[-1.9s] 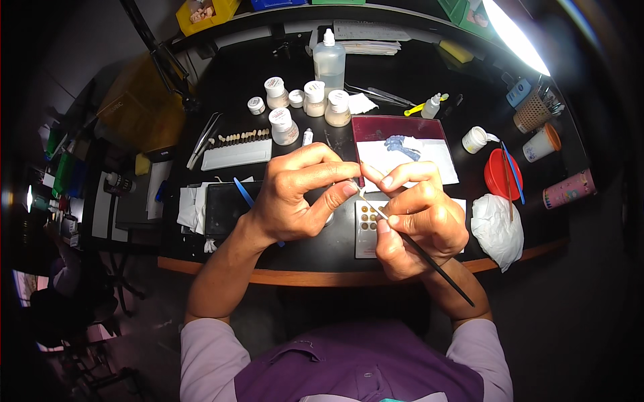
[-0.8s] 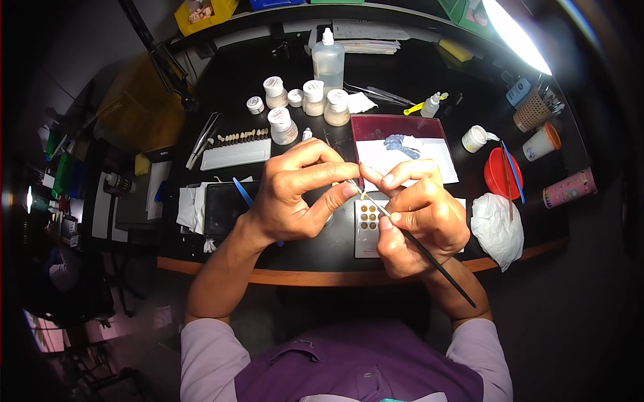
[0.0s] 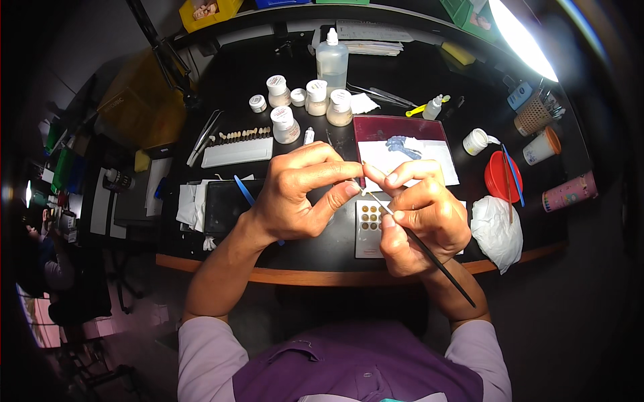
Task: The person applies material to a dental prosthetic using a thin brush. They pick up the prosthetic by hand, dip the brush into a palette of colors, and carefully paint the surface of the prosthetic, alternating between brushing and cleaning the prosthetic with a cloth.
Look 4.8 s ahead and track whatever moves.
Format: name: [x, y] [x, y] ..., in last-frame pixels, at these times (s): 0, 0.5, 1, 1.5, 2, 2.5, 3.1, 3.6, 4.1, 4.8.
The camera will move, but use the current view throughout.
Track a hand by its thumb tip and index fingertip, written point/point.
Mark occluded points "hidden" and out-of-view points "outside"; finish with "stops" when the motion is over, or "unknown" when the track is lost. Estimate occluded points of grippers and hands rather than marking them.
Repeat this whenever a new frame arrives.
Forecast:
thin black paintbrush: [423, 247] [421, 247] [418, 249] [433, 245] [426, 244] [434, 249] [445, 189] [413, 182] [402, 183] [409, 173]
small dental crown on a metal holder: [363, 192] [364, 192] [364, 192] [364, 193] [362, 195] [362, 193] [349, 158] [372, 166] [364, 162] [361, 153]
left hand: [358, 188]/[362, 174] [356, 189]/[362, 174] [356, 190]/[362, 175] [345, 189]/[355, 175] [346, 188]/[354, 174] [356, 187]/[364, 173] [339, 158]/[344, 145] [364, 166]/[370, 156] [359, 161]/[365, 156] [353, 150]/[354, 152]
right hand: [382, 216]/[400, 221] [380, 216]/[398, 220] [379, 220]/[395, 223] [387, 212]/[403, 215] [385, 215]/[399, 218] [394, 217]/[406, 220] [417, 149]/[416, 155] [400, 175]/[404, 173] [396, 173]/[398, 172] [396, 159]/[405, 160]

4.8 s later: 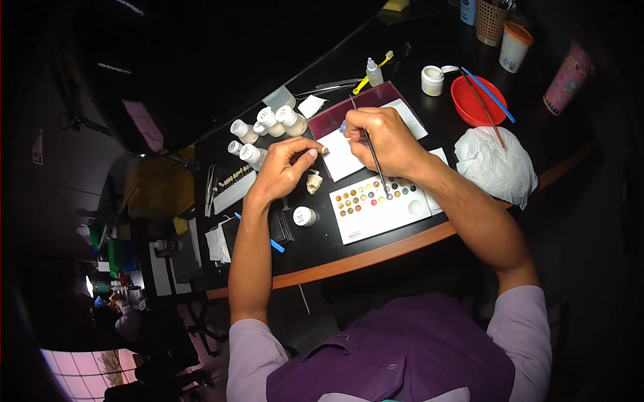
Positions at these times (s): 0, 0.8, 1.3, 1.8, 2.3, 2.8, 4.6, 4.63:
thin black paintbrush: [370, 149] [373, 157] [372, 158] [393, 135] [410, 120] [405, 124] [298, 234] [291, 233]
small dental crown on a metal holder: [325, 151] [327, 159] [327, 158] [307, 131] [323, 124] [322, 122] [198, 230] [199, 228]
left hand: [315, 152]/[320, 152] [314, 157]/[322, 156] [313, 156]/[321, 154] [297, 145]/[305, 138] [323, 149]/[309, 142] [323, 146]/[316, 141] [215, 240]/[213, 245] [215, 239]/[213, 243]
right hand: [353, 142]/[359, 139] [339, 169]/[359, 160] [337, 171]/[357, 161] [370, 127]/[381, 126] [399, 118]/[408, 116] [389, 121]/[400, 117] [284, 248]/[276, 212] [281, 250]/[273, 214]

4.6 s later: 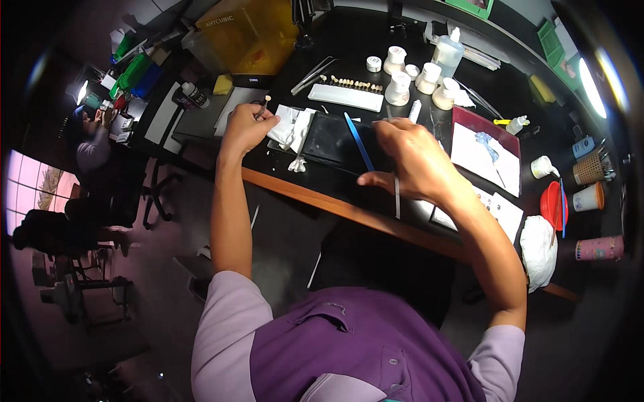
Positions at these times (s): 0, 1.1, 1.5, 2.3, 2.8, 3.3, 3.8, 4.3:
thin black paintbrush: [395, 175] [405, 121] [405, 123] [350, 150] [442, 98] [460, 122] [442, 153] [446, 138]
small dental crown on a metal holder: [268, 97] [305, 127] [295, 129] [235, 81] [273, 85] [316, 93] [359, 105] [394, 126]
white tissue: hidden [314, 131] [318, 126] [269, 89] [394, 80] [414, 100] [388, 127] [401, 134]
black case lid: [345, 142] [371, 104] [371, 104] [328, 140] [340, 144] stops
blue plastic spatula: [359, 143] [390, 110] [391, 109] [341, 136] [353, 152] stops
left hand: [276, 120]/[267, 122] [317, 155]/[304, 141] [308, 141]/[302, 136] [264, 100]/[260, 101] [376, 88]/[370, 84] [385, 98]/[381, 96] [357, 115]/[356, 110] [382, 123]/[396, 103]
right hand: [371, 182]/[391, 146] [384, 138]/[408, 105] [386, 139]/[411, 109] [339, 170]/[355, 137] [406, 80]/[436, 92] [444, 108]/[465, 116] [425, 137]/[443, 141] [428, 129]/[442, 136]

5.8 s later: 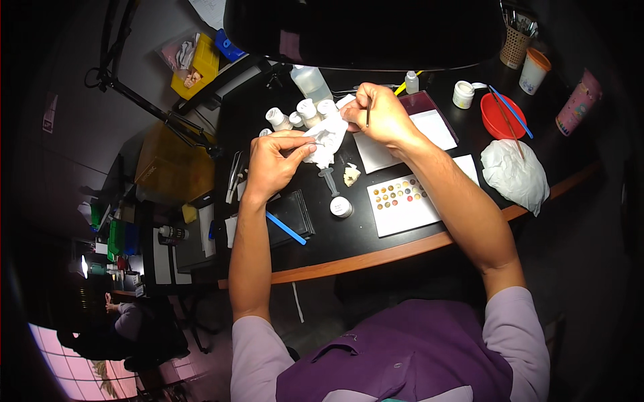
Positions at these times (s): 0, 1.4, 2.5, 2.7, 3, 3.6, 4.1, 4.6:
thin black paintbrush: [368, 107] [375, 125] [435, 140] [431, 139] [431, 140] [432, 138] [455, 121] [434, 113]
small dental crown on a metal holder: [323, 145] [334, 139] [334, 134] [334, 133] [334, 132] [332, 131] [338, 123] [338, 120]
white tissue: [326, 137] [331, 134] [330, 128] [330, 128] [330, 126] [329, 125] [330, 116] [329, 114]
left hand: [311, 149]/[313, 140] [327, 145]/[325, 134] [325, 138]/[319, 130] [326, 140]/[320, 131] [325, 138]/[319, 128] [324, 137]/[318, 128] [330, 129]/[324, 121] [328, 130]/[325, 124]
right hand: [343, 108]/[360, 109] [343, 117]/[368, 115] [418, 137]/[436, 132] [416, 136]/[433, 131] [418, 138]/[433, 134] [419, 137]/[434, 134] [422, 116]/[443, 112] [392, 101]/[419, 101]

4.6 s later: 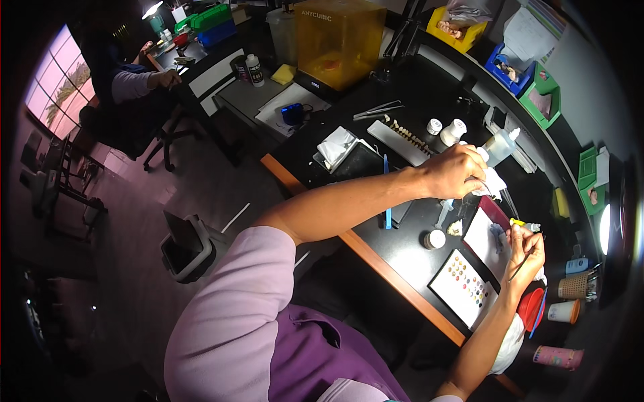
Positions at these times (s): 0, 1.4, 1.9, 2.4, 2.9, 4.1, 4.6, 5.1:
thin black paintbrush: [522, 261] [514, 267] [512, 274] [514, 269] [514, 269] hidden [506, 270] [506, 261]
left hand: [479, 188]/[481, 183] [484, 189]/[484, 181] [486, 188]/[486, 181] [485, 186]/[486, 180] [485, 185]/[486, 181] [495, 188]/[504, 184] [477, 184]/[483, 179] [473, 187]/[477, 182]
right hand: [517, 226]/[525, 246] [503, 231]/[512, 251] [501, 233]/[511, 251] [501, 231]/[510, 250] [500, 231]/[509, 250] [504, 230]/[509, 236] [493, 226]/[505, 249] [493, 224]/[503, 246]

